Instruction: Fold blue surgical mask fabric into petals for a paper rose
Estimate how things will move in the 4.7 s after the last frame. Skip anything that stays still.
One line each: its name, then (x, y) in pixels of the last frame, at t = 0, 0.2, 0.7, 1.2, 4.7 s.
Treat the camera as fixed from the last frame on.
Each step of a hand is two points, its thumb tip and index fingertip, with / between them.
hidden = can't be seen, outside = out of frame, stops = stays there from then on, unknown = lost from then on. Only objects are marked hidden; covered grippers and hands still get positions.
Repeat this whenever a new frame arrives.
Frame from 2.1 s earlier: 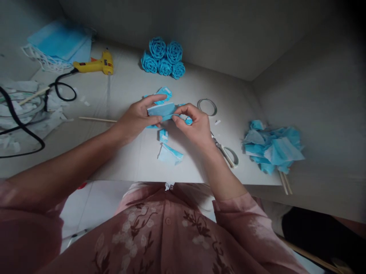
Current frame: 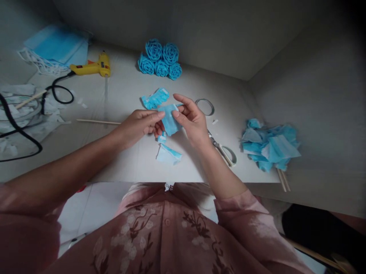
blue mask square with white edge: (169, 119) (168, 119) (167, 120) (168, 117) (33, 97)
bunch of blue and white mask scraps: (281, 148) (281, 148) (281, 148) (281, 148) (122, 129)
left hand: (170, 114)/(163, 127) (168, 120)/(161, 128) (166, 120)/(162, 127) (166, 121)/(166, 117) (125, 125)/(119, 100)
right hand: (173, 109)/(171, 96) (172, 109)/(169, 97) (172, 109)/(171, 96) (174, 107)/(174, 95) (175, 143)/(168, 134)

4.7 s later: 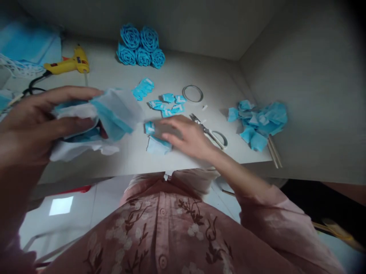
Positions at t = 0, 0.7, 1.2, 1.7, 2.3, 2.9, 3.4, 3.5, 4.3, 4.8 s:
bunch of blue and white mask scraps: (100, 123) (137, 155) (137, 155) (137, 155) (141, 156) (169, 144) (171, 146) (168, 148) (160, 130) (170, 134)
wooden skewer with blue tip: (97, 119) (97, 119) (107, 117) (112, 110) (101, 111) stops
white-handled scissors: (210, 133) (210, 133) (209, 134) (218, 130) (217, 125) stops
small pale blue mask offcut: (158, 145) (169, 118) (171, 117) (171, 117) (171, 117) (171, 117) (171, 117) (171, 117) hidden hidden
left hand: (103, 119)/(95, 94) (120, 128)/(141, 121) (121, 113)/(126, 111) (111, 111)/(116, 102) (125, 169)/(131, 141) (147, 129)/(154, 126) (159, 155)/(172, 150) (161, 146)/(169, 150) (155, 120)/(147, 125) (153, 117)/(145, 126)
right hand: (161, 133)/(154, 124) (171, 110)/(163, 107) (215, 141)/(214, 129) (221, 139)/(219, 128) (160, 181)/(150, 158) (187, 144)/(178, 143) (185, 152)/(177, 143) (177, 157)/(170, 148) (153, 137)/(148, 108) (173, 95)/(173, 81)

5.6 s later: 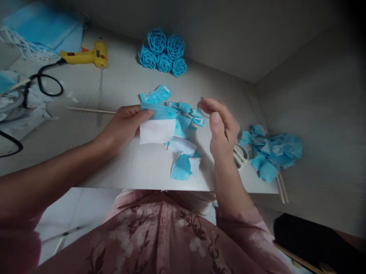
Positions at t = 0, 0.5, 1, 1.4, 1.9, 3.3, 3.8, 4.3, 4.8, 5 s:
white and blue mask strip: (157, 128) (162, 132) (159, 138) (159, 138) (156, 159) stops
plain blue mask fabric square: (182, 125) (185, 129) (180, 130) (186, 123) (190, 121) (168, 117) (164, 119) (163, 112) (170, 105) (169, 107)
left hand: (163, 114)/(153, 120) (164, 123)/(165, 115) (167, 129)/(168, 121) (167, 133)/(169, 116) (169, 137)/(164, 148) (159, 115)/(151, 123) (162, 121)/(162, 101) (158, 112)/(151, 86) (165, 122)/(166, 125) (164, 121)/(164, 124)
right hand: (210, 116)/(197, 103) (183, 121)/(182, 105) (180, 125)/(177, 109) (191, 115)/(188, 102) (197, 112)/(192, 101) (180, 112)/(174, 105) (172, 121)/(166, 109) (169, 123)/(168, 108) (171, 117)/(172, 109) (170, 118)/(171, 110)

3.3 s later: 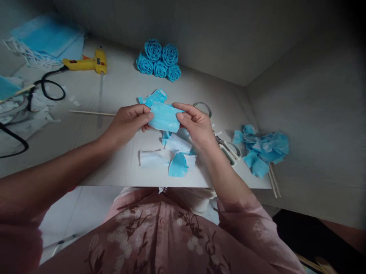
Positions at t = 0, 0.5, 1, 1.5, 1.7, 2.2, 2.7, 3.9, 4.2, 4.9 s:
plain blue mask fabric square: (165, 117) (161, 120) (160, 113) (166, 107) (166, 108) (165, 111) (173, 119) stops
left hand: (157, 116)/(149, 124) (159, 121)/(159, 103) (155, 113)/(149, 90) (162, 122)/(163, 125) (161, 122)/(161, 124) (161, 119)/(159, 121) (161, 127)/(160, 123) (156, 124)/(157, 129) stops
right hand: (175, 113)/(171, 107) (168, 121)/(163, 111) (166, 123)/(165, 110) (167, 117)/(169, 110) (166, 118)/(168, 111) (163, 123)/(164, 115) (161, 121)/(168, 121) (161, 123)/(166, 124) (162, 122)/(166, 122) (166, 126)/(169, 125)

